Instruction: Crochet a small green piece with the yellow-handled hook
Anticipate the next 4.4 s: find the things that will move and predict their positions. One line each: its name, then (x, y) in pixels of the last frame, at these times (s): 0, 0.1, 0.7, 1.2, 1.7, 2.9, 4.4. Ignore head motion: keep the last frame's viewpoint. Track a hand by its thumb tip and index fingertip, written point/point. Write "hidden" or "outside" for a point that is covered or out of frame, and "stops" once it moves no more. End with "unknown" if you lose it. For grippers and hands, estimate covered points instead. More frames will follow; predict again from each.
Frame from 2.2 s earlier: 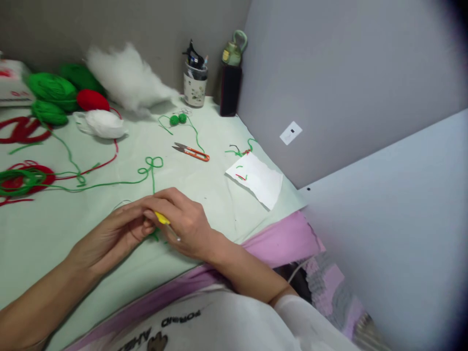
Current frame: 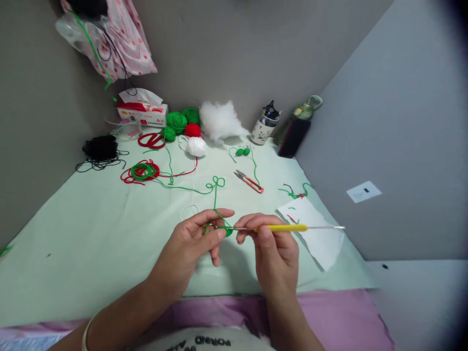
yellow-handled crochet hook: (282, 228) (287, 240) (246, 283) (276, 242) (276, 236) (280, 237) (278, 227)
right hand: (260, 224)/(245, 229) (256, 232)/(241, 232) (233, 245)/(221, 233) (243, 232)/(233, 226) (249, 227)/(240, 226) (253, 228)/(242, 228) (262, 223)/(247, 229)

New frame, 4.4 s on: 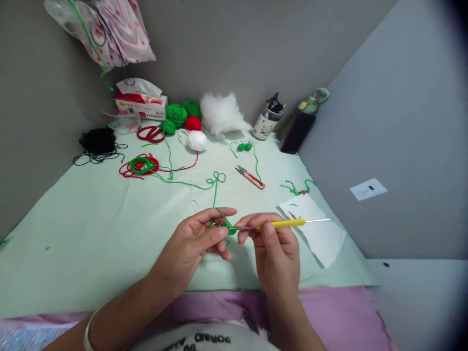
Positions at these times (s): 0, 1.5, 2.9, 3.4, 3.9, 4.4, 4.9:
yellow-handled crochet hook: (282, 224) (287, 234) (295, 236) (281, 255) (286, 229) (283, 230) (288, 257)
right hand: (265, 220)/(248, 225) (257, 226)/(246, 225) (269, 229)/(254, 230) (248, 236)/(239, 227) (264, 224)/(252, 226) (257, 224)/(248, 225) (256, 244)/(243, 238)

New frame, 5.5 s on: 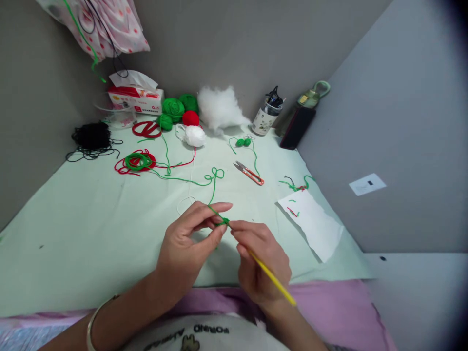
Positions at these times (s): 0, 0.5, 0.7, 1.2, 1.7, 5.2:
yellow-handled crochet hook: (269, 274) (285, 234) (282, 248) (266, 279) (282, 236) (296, 203)
small green crochet piece: (224, 222) (226, 220) (224, 218) (226, 225) (231, 227) (284, 217)
left hand: (226, 225)/(232, 207) (227, 222)/(226, 200) (223, 221)/(227, 202) (230, 219)/(233, 202) (235, 228)/(240, 212) (155, 247)/(175, 233)
right hand: (240, 244)/(228, 235) (253, 224)/(241, 227) (247, 231)/(236, 231) (239, 243)/(227, 234) (253, 227)/(241, 227) (290, 200)/(278, 205)

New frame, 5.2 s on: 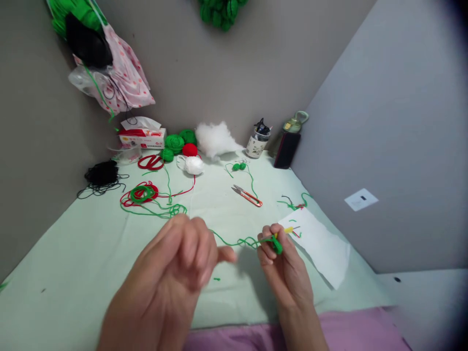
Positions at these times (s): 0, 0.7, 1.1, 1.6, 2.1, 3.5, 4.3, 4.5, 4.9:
yellow-handled crochet hook: (285, 231) (297, 261) (289, 265) (290, 265) (289, 252) (290, 252) (282, 248) (287, 246) (296, 292)
small green crochet piece: (276, 245) (259, 260) (246, 253) (233, 246) (237, 252) (239, 258) (241, 257) (239, 258) (235, 257)
left hand: (159, 283)/(177, 267) (244, 252)/(257, 242) (249, 246)/(246, 225) (241, 242)/(240, 226) (242, 245)/(240, 226) (244, 252)/(241, 224) (247, 253)/(246, 232) (245, 255)/(243, 234) (243, 256)/(241, 235)
right hand: (279, 228)/(271, 232) (271, 250)/(264, 247) (255, 249)/(250, 246) (260, 252)/(251, 248) (266, 246)/(257, 248) (268, 249)/(258, 252) (265, 246)/(254, 248) (271, 244)/(258, 250) (263, 273)/(251, 267)

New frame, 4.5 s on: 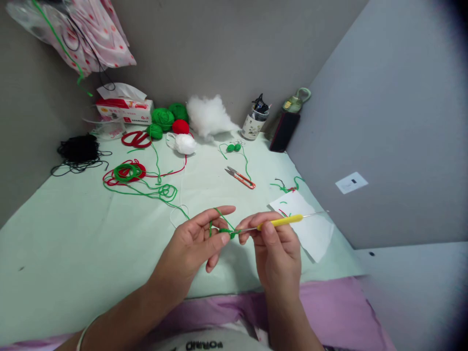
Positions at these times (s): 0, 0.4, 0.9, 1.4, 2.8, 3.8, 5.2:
yellow-handled crochet hook: (281, 221) (289, 266) (282, 233) (291, 234) (294, 243) (279, 227) (284, 250)
left hand: (236, 231)/(234, 210) (234, 232)/(232, 211) (236, 228)/(234, 206) (233, 221)/(234, 210) (235, 225)/(235, 216) (237, 232)/(228, 200) (234, 223)/(236, 210)
right hand: (264, 219)/(250, 226) (254, 248)/(242, 242) (258, 227)/(244, 229) (260, 226)/(252, 226) (265, 233)/(254, 231) (260, 222)/(249, 225) (251, 235)/(243, 229)

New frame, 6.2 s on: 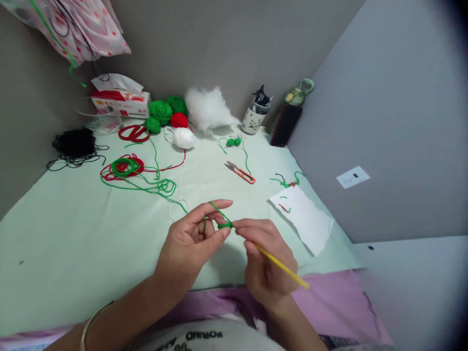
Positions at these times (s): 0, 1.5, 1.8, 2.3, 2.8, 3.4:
yellow-handled crochet hook: (279, 264) (285, 228) (262, 277) (285, 231) (276, 237) (279, 226)
right hand: (242, 240)/(231, 231) (260, 224)/(246, 223) (237, 240)/(225, 230) (256, 223)/(243, 222) (241, 226)/(232, 222) (249, 220)/(241, 218)

